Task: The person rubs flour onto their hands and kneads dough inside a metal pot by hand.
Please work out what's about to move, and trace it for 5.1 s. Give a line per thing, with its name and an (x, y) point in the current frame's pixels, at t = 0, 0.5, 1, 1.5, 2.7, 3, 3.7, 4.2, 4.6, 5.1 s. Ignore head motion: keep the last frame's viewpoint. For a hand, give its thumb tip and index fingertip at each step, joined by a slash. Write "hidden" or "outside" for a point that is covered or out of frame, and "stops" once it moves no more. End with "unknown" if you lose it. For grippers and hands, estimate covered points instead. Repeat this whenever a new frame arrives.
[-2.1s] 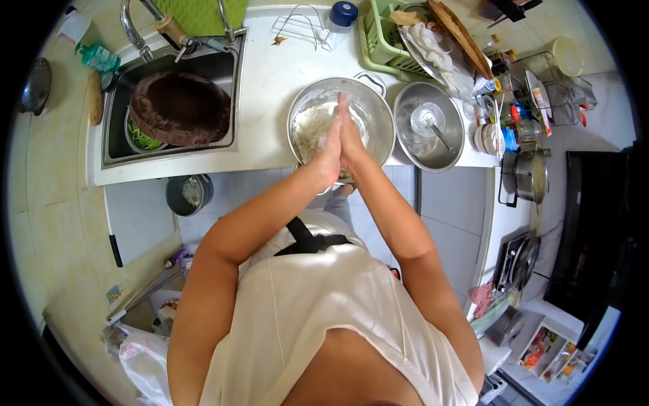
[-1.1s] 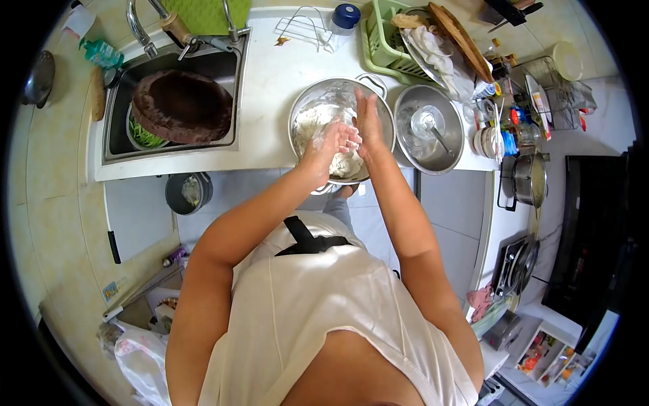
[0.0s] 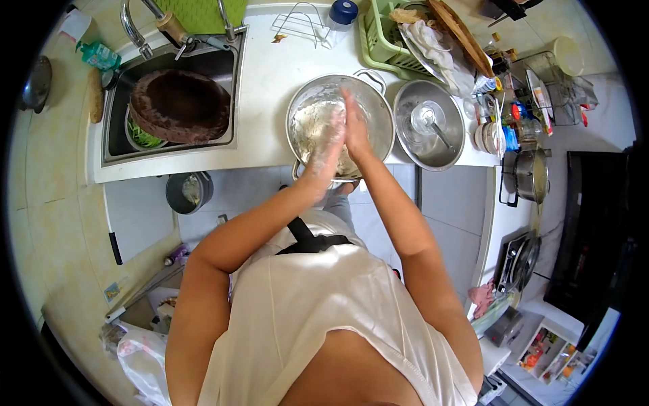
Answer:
white dough: (316, 130) (321, 139) (299, 127) (294, 114) (300, 122) (309, 137) (325, 130) (316, 136) (326, 132) (314, 134)
left hand: (339, 128)/(336, 110) (296, 115)/(286, 100) (294, 108)/(292, 100) (294, 110)/(292, 104) (293, 108)/(293, 100) stops
right hand: (348, 98)/(342, 96) (303, 104)/(310, 108) (326, 138)/(331, 139) (303, 117)/(304, 112) (299, 115)/(304, 113) (312, 134)/(315, 136) (305, 146)/(306, 145) (307, 115)/(315, 110) (304, 159)/(300, 151) (340, 151)/(342, 148)

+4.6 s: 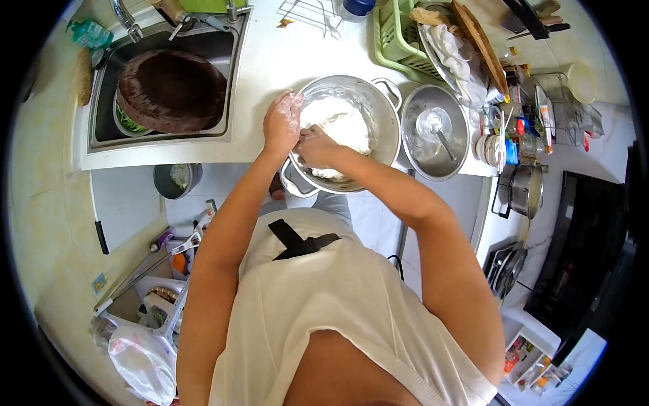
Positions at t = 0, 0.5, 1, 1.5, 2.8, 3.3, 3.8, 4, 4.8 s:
two-handled metal pot: (344, 133) (342, 132) (342, 133) (343, 130) (343, 130) (342, 127) (344, 120) (342, 117) (339, 114)
white dough: (335, 141) (328, 144) (329, 142) (330, 146) (330, 138) (333, 138) (330, 136) (329, 128) (337, 120)
left hand: (299, 98)/(296, 96) (298, 100)/(295, 96) (298, 104)/(296, 100) (294, 110)/(290, 103) (304, 96)/(298, 89) (299, 97)/(297, 92) (297, 96)/(293, 91) (294, 101)/(290, 93) (288, 113)/(284, 94)
right hand: (304, 159)/(299, 149) (342, 153)/(344, 149) (344, 142)/(344, 138) (332, 116)/(337, 121) (352, 132)/(355, 131) (315, 141)/(320, 144) (315, 127)/(319, 128) (341, 130)/(343, 120) (312, 120)/(316, 121)

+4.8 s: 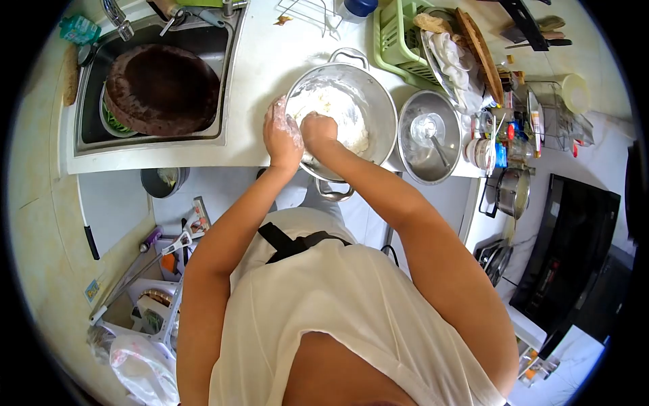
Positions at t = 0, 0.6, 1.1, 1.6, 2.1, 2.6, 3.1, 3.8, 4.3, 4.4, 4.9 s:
white dough: (334, 124) (321, 128) (318, 132) (319, 127) (319, 128) (322, 121) (320, 128) (323, 124) (316, 131) stops
left hand: (287, 119)/(283, 99) (292, 100)/(285, 90) (290, 98)/(285, 92) (287, 105)/(282, 94) (287, 110)/(282, 95) (287, 111)/(281, 95) (286, 110)/(281, 93) (287, 106)/(284, 92) stops
right hand: (308, 124)/(312, 124) (349, 122)/(353, 115) (318, 171)/(321, 173) (330, 129)/(332, 119) (314, 144)/(320, 147) (307, 118)/(313, 118) (311, 122)/(314, 120) (305, 127)/(312, 129) (304, 116)/(310, 118) (309, 122)/(314, 121) (319, 100)/(321, 101)

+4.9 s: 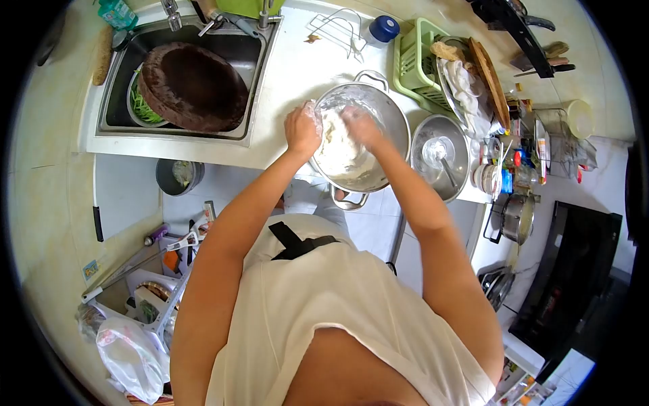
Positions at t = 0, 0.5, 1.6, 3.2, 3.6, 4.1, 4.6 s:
white dough: (336, 143) (339, 147) (341, 152) (339, 156) stops
right hand: (342, 115)/(343, 117) (327, 143)/(330, 145) (331, 136)/(334, 135) (356, 169)/(361, 165) (314, 126)/(319, 127) (328, 144)/(329, 135) (322, 118)/(325, 111)

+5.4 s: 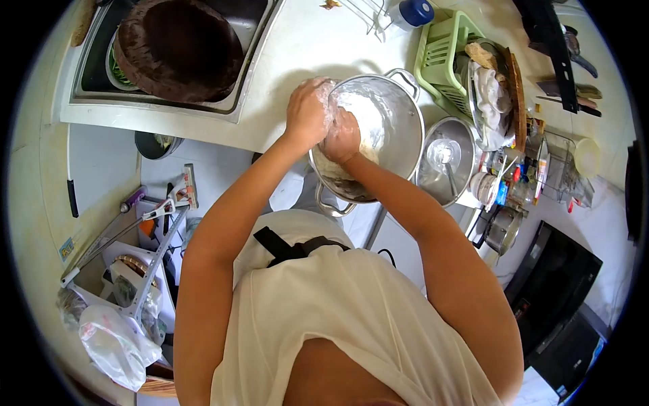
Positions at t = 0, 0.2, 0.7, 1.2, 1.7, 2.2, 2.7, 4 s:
left hand: (332, 98)/(331, 85) (334, 98)/(333, 81) (323, 116)/(319, 99) (326, 104)/(328, 90) (328, 107)/(331, 90) (325, 108)/(318, 94) (324, 110)/(321, 97) (326, 107)/(324, 95)
right hand: (319, 129)/(323, 117) (322, 111)/(325, 102) (319, 115)/(321, 115) (349, 145)/(354, 136) (324, 118)/(326, 109) (336, 121)/(342, 117) (328, 139)/(329, 130) (365, 114)/(363, 112)

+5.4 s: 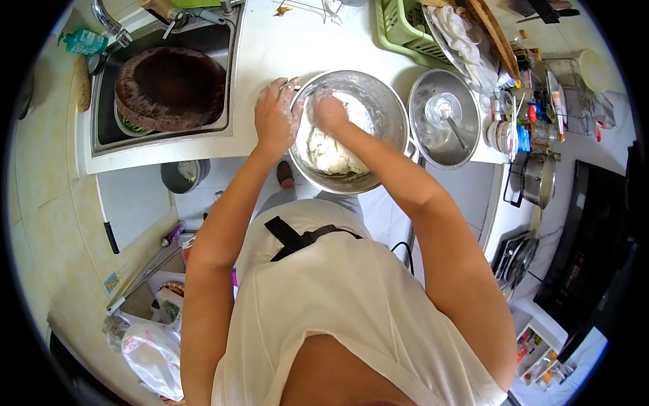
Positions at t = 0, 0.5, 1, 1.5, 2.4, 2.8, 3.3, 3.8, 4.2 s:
left hand: (300, 102)/(297, 81) (300, 101)/(297, 82) (300, 99)/(298, 80) (301, 101)/(298, 80) (301, 101)/(297, 80) (300, 101)/(298, 80) (301, 99)/(299, 78) (297, 96)/(281, 68) (297, 102)/(274, 71)
right hand: (320, 106)/(320, 103) (307, 151)/(307, 143) (298, 146)/(300, 154) (327, 155)/(331, 148) (340, 151)/(344, 151) (336, 104)/(346, 101) (317, 147)/(317, 132) (310, 112)/(313, 101) (323, 117)/(328, 113)

